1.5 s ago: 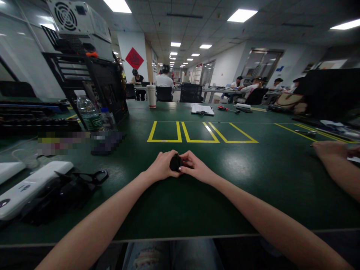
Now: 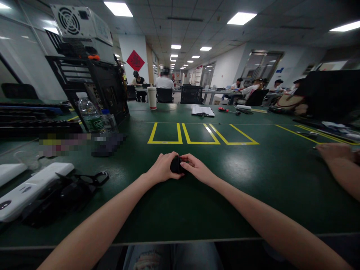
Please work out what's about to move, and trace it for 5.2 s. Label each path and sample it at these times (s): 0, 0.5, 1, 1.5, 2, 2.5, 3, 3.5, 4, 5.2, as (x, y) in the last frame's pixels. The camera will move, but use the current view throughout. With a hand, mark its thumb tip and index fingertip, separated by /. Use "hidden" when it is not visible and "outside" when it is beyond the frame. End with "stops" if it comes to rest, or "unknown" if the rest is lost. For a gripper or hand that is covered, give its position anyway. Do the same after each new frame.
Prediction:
right hand: (183, 164)/(180, 160) (182, 166)/(180, 160) (182, 167)/(180, 160) (182, 167)/(181, 161) (182, 167)/(181, 162) (183, 169)/(181, 161) (183, 173)/(182, 162) (183, 171)/(181, 161) stops

